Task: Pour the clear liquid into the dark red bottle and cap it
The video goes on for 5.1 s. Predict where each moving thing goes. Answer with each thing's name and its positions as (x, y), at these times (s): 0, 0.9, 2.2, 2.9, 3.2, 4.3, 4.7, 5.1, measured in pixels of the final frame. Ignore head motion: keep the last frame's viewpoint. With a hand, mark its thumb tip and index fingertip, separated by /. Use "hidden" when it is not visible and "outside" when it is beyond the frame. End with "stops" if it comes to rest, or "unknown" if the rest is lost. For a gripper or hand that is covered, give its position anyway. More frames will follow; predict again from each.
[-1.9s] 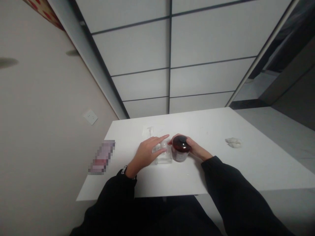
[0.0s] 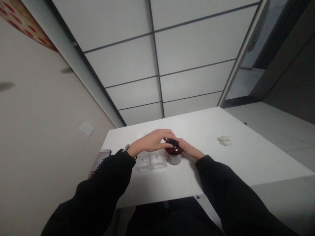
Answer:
dark red bottle: (174, 152) (174, 152) (182, 175) (163, 180) (161, 177) stops
clear square bottle: (144, 162) (144, 162) (144, 162) (141, 166) (135, 172) (136, 175) (136, 175) (135, 172)
left hand: (175, 147)/(182, 143) (178, 141)/(176, 138) (153, 144)/(155, 132) (146, 174)/(140, 157) (140, 184)/(134, 160) (143, 184)/(143, 154) (144, 183)/(146, 153) (144, 180)/(147, 156)
right hand: (178, 143)/(164, 142) (177, 143)/(166, 145) (190, 170)/(174, 166) (169, 175)/(157, 170) (166, 171)/(155, 165) stops

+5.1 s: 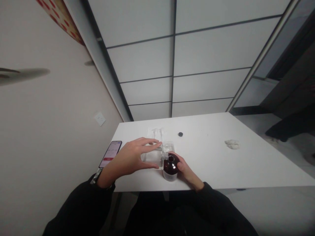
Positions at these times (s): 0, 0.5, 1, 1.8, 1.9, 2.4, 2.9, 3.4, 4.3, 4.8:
clear square bottle: (153, 156) (154, 155) (155, 157) (156, 156) (156, 156) (157, 156) (158, 155) (159, 155) (162, 156) (163, 156)
left hand: (158, 166)/(162, 145) (158, 166)/(163, 145) (161, 168)/(165, 145) (161, 166)/(167, 146) (161, 166)/(166, 145) (161, 166)/(167, 145) stops

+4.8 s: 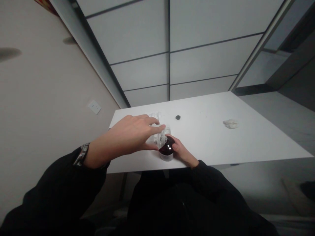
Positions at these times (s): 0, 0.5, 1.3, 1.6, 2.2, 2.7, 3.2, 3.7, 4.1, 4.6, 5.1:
clear square bottle: (156, 138) (156, 139) (159, 138) (160, 139) (164, 139) (167, 142) (170, 143) (158, 140) (146, 141) (142, 148) (146, 144)
left hand: (156, 144)/(163, 129) (157, 145)/(163, 130) (157, 144)/(164, 130) (157, 145)/(163, 131) (160, 146)/(165, 133) (161, 144)/(162, 137) (165, 143)/(166, 138) (158, 146)/(166, 131) (153, 150)/(154, 130) (142, 155)/(138, 139) (145, 147)/(140, 129)

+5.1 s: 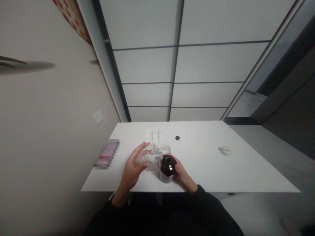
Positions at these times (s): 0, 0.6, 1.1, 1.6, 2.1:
clear square bottle: (150, 160) (152, 154) (156, 153) (161, 152) (164, 153)
left hand: (150, 163)/(145, 144) (159, 163)/(150, 137) (162, 163)/(159, 134) (165, 167)/(167, 135) (165, 164)/(171, 137)

